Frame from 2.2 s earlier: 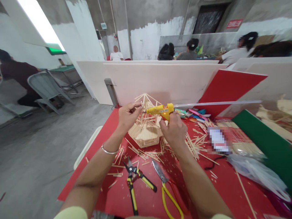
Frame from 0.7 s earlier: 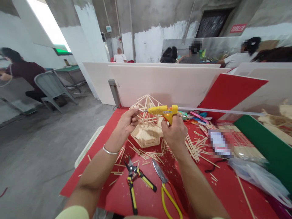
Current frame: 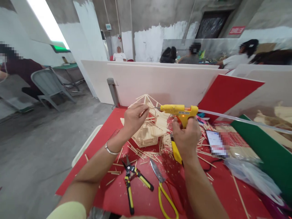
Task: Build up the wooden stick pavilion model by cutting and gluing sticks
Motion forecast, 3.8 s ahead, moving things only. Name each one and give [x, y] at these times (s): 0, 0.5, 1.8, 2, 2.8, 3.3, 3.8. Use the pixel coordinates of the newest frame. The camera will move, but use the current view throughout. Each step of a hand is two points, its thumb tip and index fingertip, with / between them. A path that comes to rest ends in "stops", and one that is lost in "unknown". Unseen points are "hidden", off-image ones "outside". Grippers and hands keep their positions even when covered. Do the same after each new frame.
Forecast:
yellow hot glue gun: [183, 113] [182, 113] [186, 119] [181, 116] [170, 112] [169, 112] [176, 114]
left hand: [149, 110]/[150, 109] [151, 112]/[154, 110] [148, 113]/[147, 118] stops
right hand: [177, 120]/[180, 120] [178, 121]/[183, 117] [183, 126]/[188, 125] [181, 123]/[185, 120] [173, 118]/[175, 107] [172, 119]/[174, 107] [177, 122]/[179, 116]

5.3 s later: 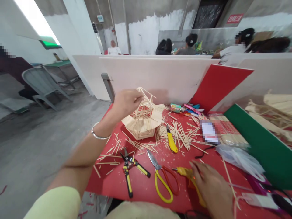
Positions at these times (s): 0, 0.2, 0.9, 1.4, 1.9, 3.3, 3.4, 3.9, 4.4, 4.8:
yellow hot glue gun: [191, 176] [185, 174] stops
short wooden stick: [144, 97] [129, 97] [139, 105] [140, 105] [140, 105] [143, 105] stops
left hand: [140, 98]/[141, 101] [127, 101]/[129, 101] [137, 110]/[137, 108] [136, 110]/[137, 108] [137, 110]/[137, 108] [137, 107]/[138, 110] [137, 107]/[137, 110] [137, 107]/[138, 110] [129, 109]/[127, 116] [133, 134]/[132, 139]
right hand: [192, 163]/[190, 161] [163, 126]/[160, 124] [143, 105]/[141, 105] [143, 105]/[142, 105] [143, 105]/[142, 104] [150, 104]/[148, 102] [149, 104]/[148, 102] [149, 105]/[148, 104] [158, 111]/[160, 112] [160, 153]/[159, 155]

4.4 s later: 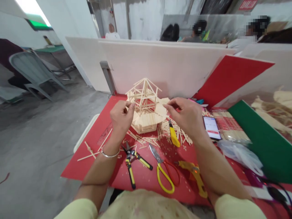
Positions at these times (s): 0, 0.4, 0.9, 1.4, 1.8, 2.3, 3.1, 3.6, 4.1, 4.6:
left hand: [135, 103]/[132, 110] [137, 129]/[136, 134] [140, 135]/[142, 135] [134, 132]/[136, 131] [129, 130]/[130, 128] [136, 136]/[139, 137] [141, 139]/[143, 138] [133, 136]/[134, 138] [117, 130]/[118, 131] [119, 121]/[119, 119]
right hand: [166, 106]/[168, 106] [164, 149]/[163, 150] [160, 146]/[160, 146] [157, 144]/[158, 145] [156, 145]/[155, 145] [159, 144]/[159, 144] [156, 138]/[156, 138] [150, 141]/[150, 142] [151, 144]/[150, 143] [145, 143]/[143, 142]

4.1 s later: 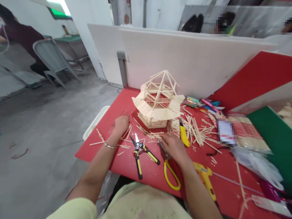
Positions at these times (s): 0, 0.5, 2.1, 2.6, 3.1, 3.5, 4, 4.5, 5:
short wooden stick: hidden hidden hidden hidden [142, 131] [158, 113] [156, 100] [158, 94] [163, 103]
left hand: [127, 122]/[128, 122] [134, 112]/[133, 110] unknown
right hand: [161, 138]/[160, 138] [158, 136]/[155, 135] [160, 134]/[165, 123] [160, 126]/[165, 120] unknown

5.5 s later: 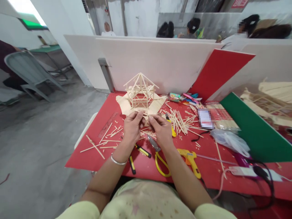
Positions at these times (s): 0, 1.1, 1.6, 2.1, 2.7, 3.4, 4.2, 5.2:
short wooden stick: [146, 116] [135, 128] [134, 126] hidden hidden hidden hidden hidden
thin wooden stick: hidden hidden hidden hidden [147, 132] [137, 93] [140, 92] [139, 92]
left hand: [144, 112]/[144, 113] [138, 129]/[137, 128] [136, 128]/[135, 128] [136, 131]/[136, 134] [145, 135]/[146, 138] [130, 95]/[131, 95] [133, 93]/[132, 95] [130, 93]/[132, 95]
right hand: [150, 117]/[148, 116] [168, 164]/[163, 152] [163, 164]/[160, 151] [162, 147]/[162, 146] [156, 143]/[156, 145] [153, 106]/[151, 106] [150, 94]/[148, 90] [149, 93]/[147, 90]

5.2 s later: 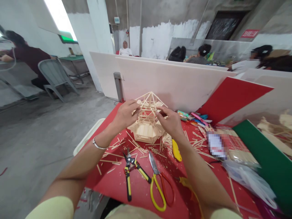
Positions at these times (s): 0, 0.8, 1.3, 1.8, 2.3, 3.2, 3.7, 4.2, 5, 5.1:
black and yellow cutting pliers: [131, 166] [131, 166] [131, 166] [131, 166] [131, 166] [128, 167] [132, 168] [136, 170] [140, 168] [140, 169]
thin wooden stick: [148, 109] [148, 109] [148, 109] [148, 108] [147, 109] [132, 145] [127, 143] [133, 149] [140, 152] [140, 154]
left hand: [139, 110]/[140, 112] [137, 108]/[141, 110] [137, 108]/[141, 110] [137, 108]/[141, 110] [136, 108]/[138, 111] [127, 151]/[126, 153] [122, 150]/[122, 151] [128, 156]/[127, 156] [133, 161]/[131, 172] [133, 162]/[132, 171]
right hand: [157, 113]/[156, 108] [157, 113]/[155, 108] [157, 113]/[155, 108] [157, 113]/[155, 108] [160, 116]/[159, 109] [129, 182]/[136, 159] [146, 172]/[136, 181] [144, 186]/[144, 162] [147, 183]/[144, 162] [147, 184]/[143, 163]

